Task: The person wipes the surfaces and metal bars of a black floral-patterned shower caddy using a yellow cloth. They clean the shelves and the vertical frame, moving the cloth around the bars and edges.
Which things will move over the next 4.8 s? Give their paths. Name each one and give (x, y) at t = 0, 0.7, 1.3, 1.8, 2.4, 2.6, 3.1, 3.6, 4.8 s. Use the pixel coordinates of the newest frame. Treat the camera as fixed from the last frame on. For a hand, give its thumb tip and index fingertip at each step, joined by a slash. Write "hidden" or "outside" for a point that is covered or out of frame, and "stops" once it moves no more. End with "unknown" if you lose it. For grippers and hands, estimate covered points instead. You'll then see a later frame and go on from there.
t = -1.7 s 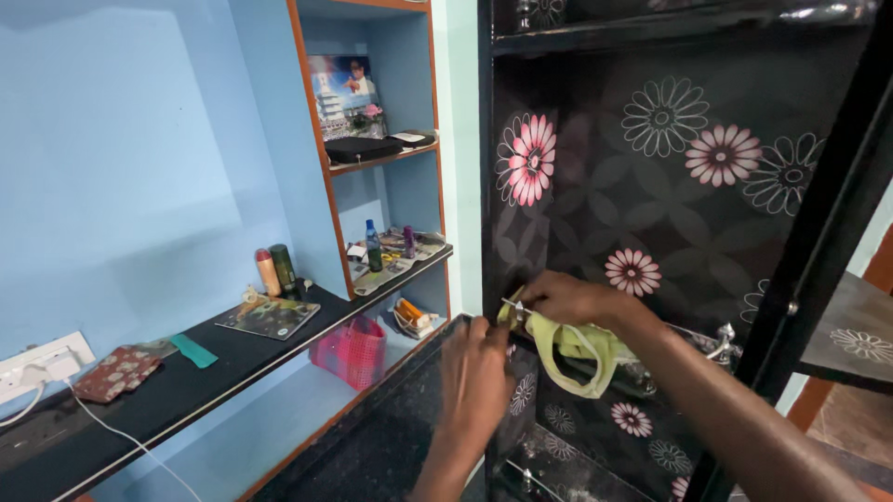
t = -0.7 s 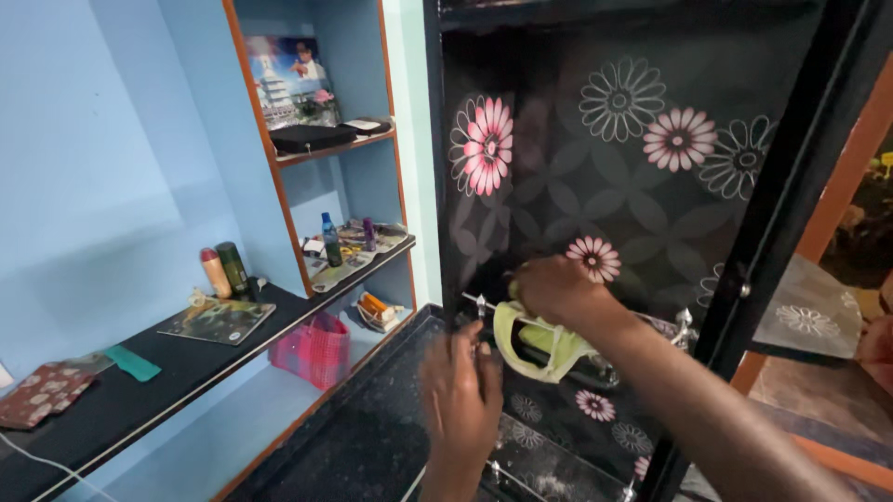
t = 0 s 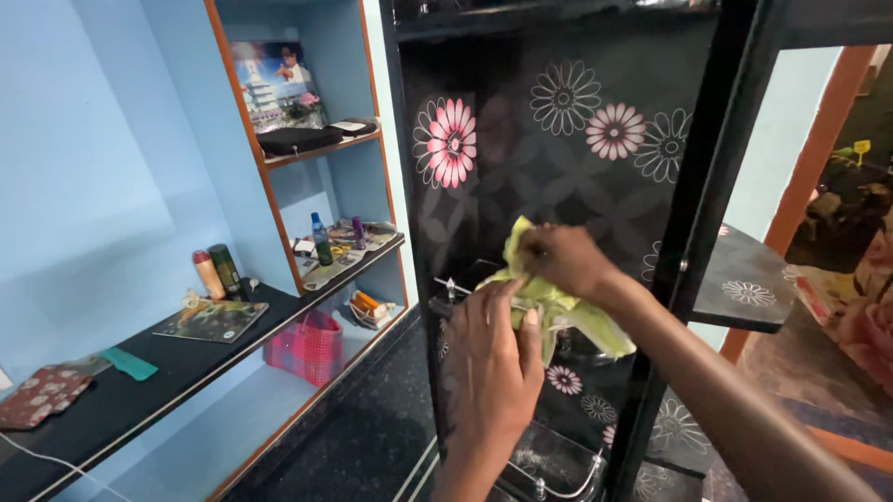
yellow cloth: (555, 300) (577, 325) (565, 313) (550, 314) (561, 307) (578, 311) (623, 322) (639, 489) (773, 431)
left hand: (529, 318)/(514, 286) (555, 271)/(541, 275) (519, 301)/(512, 288) (520, 270)/(525, 250) (515, 273)/(516, 261) (536, 270)/(534, 260) (581, 284)/(572, 264) (584, 252)/(585, 237) (675, 371)/(655, 332)
right hand: (526, 262)/(523, 253) (557, 296)/(559, 303) (546, 284)/(542, 270) (520, 283)/(551, 316) (561, 310)/(550, 287) (565, 296)/(566, 293) (621, 310)/(636, 284) (695, 500)/(680, 477) (786, 327)/(771, 344)

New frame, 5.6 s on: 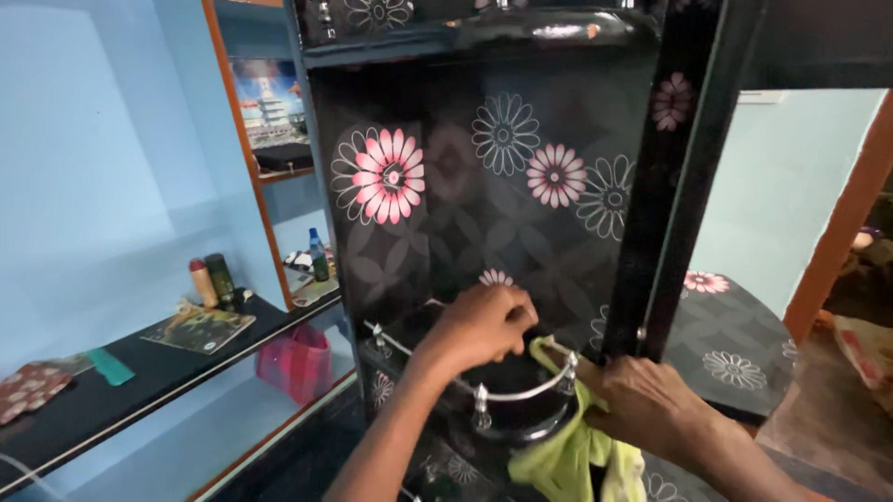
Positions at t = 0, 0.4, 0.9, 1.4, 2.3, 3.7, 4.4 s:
yellow cloth: (579, 449) (576, 435) (626, 484) (552, 459) (540, 474) (661, 278) (411, 315)
left hand: (529, 320)/(531, 327) (536, 333)/(535, 336) (542, 350)/(536, 357) (532, 353)/(525, 364) (528, 343)/(527, 347) (367, 325)/(381, 307) (333, 322)/(346, 308)
right hand: (596, 413)/(563, 347) (591, 414)/(582, 375) (606, 452)/(596, 384) (584, 438)/(571, 367) (565, 459)/(558, 396) (684, 326)/(686, 246) (419, 348)/(399, 325)

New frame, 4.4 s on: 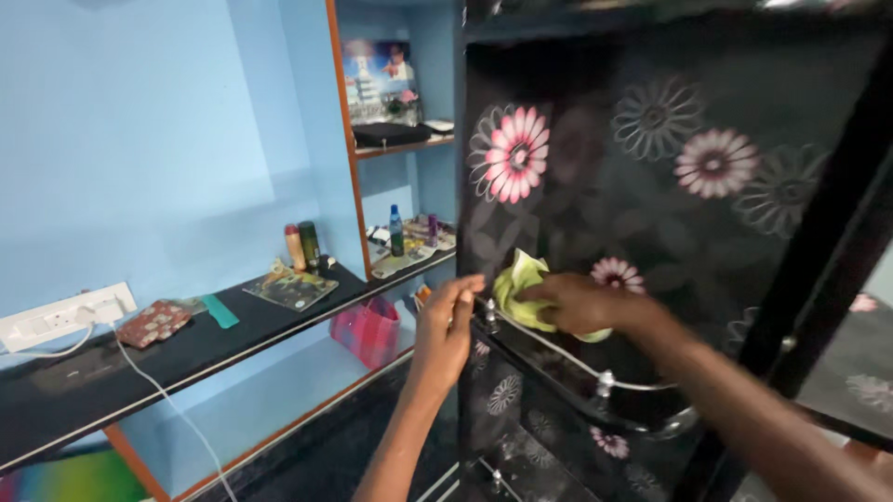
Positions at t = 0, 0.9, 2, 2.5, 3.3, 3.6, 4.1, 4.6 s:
yellow cloth: (530, 293) (580, 363) (775, 362) outside (506, 400) (503, 445) (534, 424) (548, 439)
left hand: (468, 288)/(477, 278) (511, 332)/(524, 294) (569, 405)/(539, 334) (549, 443)/(538, 392) (514, 485)/(512, 445) (470, 457)/(475, 420) (571, 470)/(575, 442) (489, 446)/(493, 437)
right hand: (537, 325)/(516, 301) (543, 335)/(560, 336) outside/(874, 331) outside (520, 381)/(526, 362) (488, 411)/(507, 398) (599, 447)/(597, 423) (609, 471)/(600, 416)

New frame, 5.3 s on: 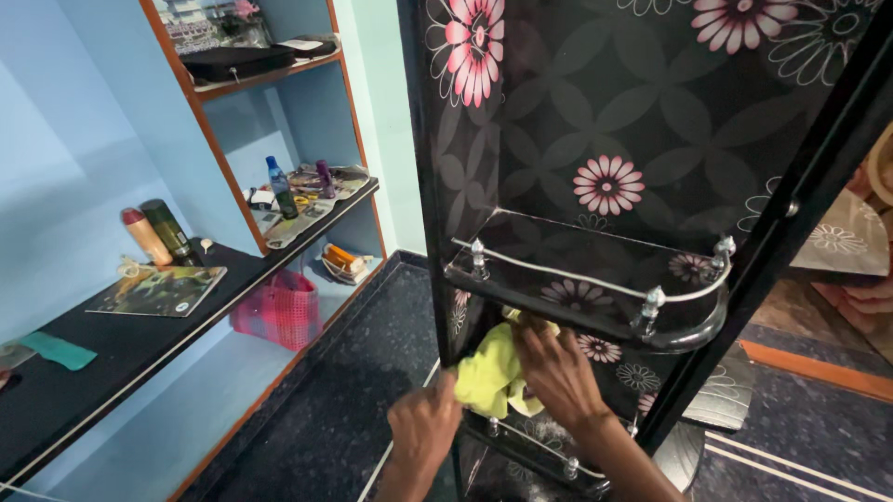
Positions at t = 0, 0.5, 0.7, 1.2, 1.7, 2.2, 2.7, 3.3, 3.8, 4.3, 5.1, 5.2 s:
yellow cloth: (495, 374) (568, 370) (535, 401) (526, 435) (527, 426) (519, 404) (546, 425) (557, 446) (590, 470) (562, 460) (570, 400) (599, 420)
left hand: (449, 394)/(448, 378) (492, 380)/(495, 360) (459, 391)/(460, 374) (433, 433)/(438, 423) (482, 450)/(483, 417) (516, 454)/(501, 417) (507, 451)/(497, 425) (529, 453)/(518, 429) (564, 486)/(550, 425) (549, 486)/(518, 446) (552, 415)/(546, 400) (568, 437)/(575, 428)
right hand: (540, 360)/(519, 324) (595, 343)/(590, 324) (523, 384)/(518, 370) (491, 399)/(488, 397) (493, 407)/(489, 385) (529, 400)/(527, 396) (502, 402)/(502, 391) (541, 415)/(551, 400) (588, 436)/(590, 430) (554, 452)/(544, 436) (577, 446)/(579, 427) (584, 472)/(585, 450)

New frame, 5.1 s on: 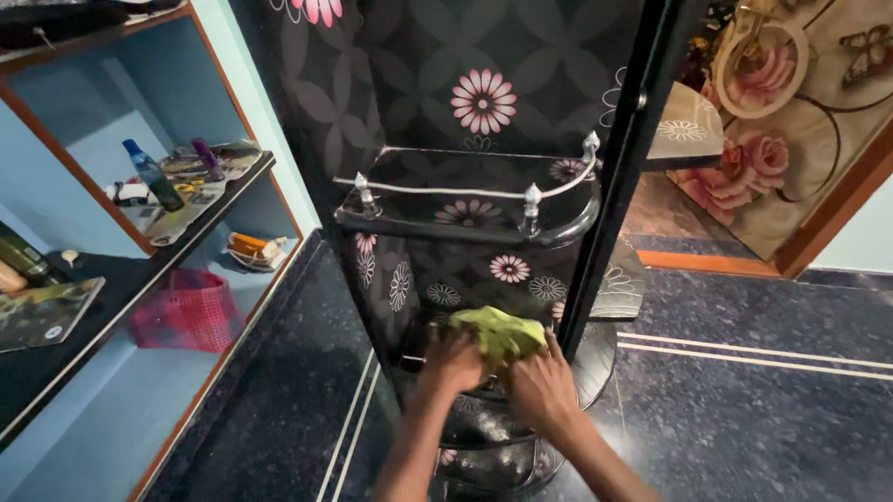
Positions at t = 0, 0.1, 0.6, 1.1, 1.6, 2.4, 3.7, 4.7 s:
yellow cloth: (498, 335) (525, 347) (504, 333) (530, 346) (524, 359) (506, 363) (503, 378) (656, 461)
left hand: (484, 352)/(478, 339) (500, 368)/(506, 359) (510, 341)/(498, 334) (541, 341)/(524, 347) (518, 339)/(507, 313) (540, 347)/(545, 328) (517, 347)/(522, 336) (478, 357)/(480, 340)
right hand: (507, 374)/(508, 357) (516, 395)/(515, 376) (528, 401)/(530, 360) (574, 380)/(575, 352) (582, 362)/(581, 337) (571, 343)/(566, 325) (570, 383)/(562, 357) (646, 455)/(643, 447)

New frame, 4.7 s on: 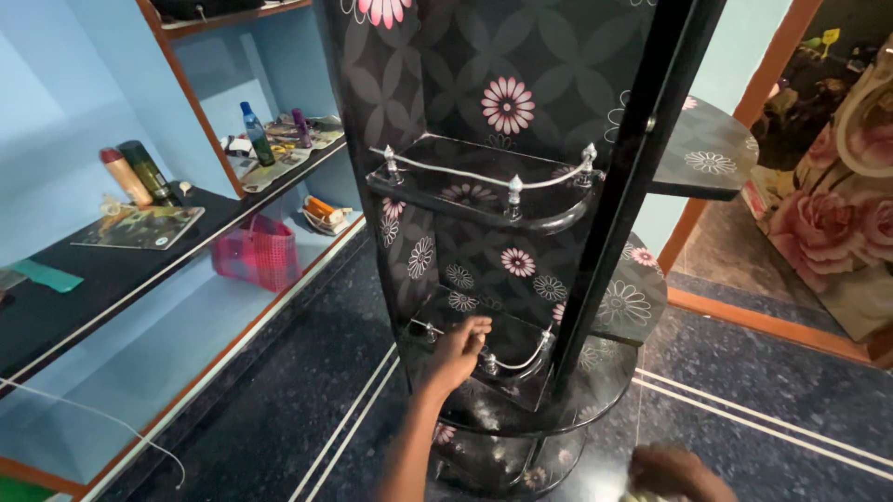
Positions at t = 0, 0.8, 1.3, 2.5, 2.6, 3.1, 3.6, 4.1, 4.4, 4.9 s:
yellow cloth: (645, 495) (523, 408) (528, 419) (603, 456) (612, 462) (538, 408) (529, 416) (424, 445) (450, 433) (509, 331)
left hand: (482, 338)/(487, 324) (478, 357)/(474, 299) (492, 366)/(473, 296) (482, 367)/(496, 315) (484, 368)/(497, 316) (486, 381)/(508, 330) (483, 373)/(507, 321) (440, 377)/(449, 357) (438, 478)/(452, 454) (442, 399)/(444, 364)
right hand: (635, 485)/(636, 478) (488, 357)/(487, 348) (499, 354)/(501, 350) (619, 482)/(623, 469) (628, 446)/(628, 440) (501, 408)/(512, 355) (510, 432)/(515, 390) (452, 424)/(453, 417) (463, 391)/(470, 379) (509, 337)/(510, 319)

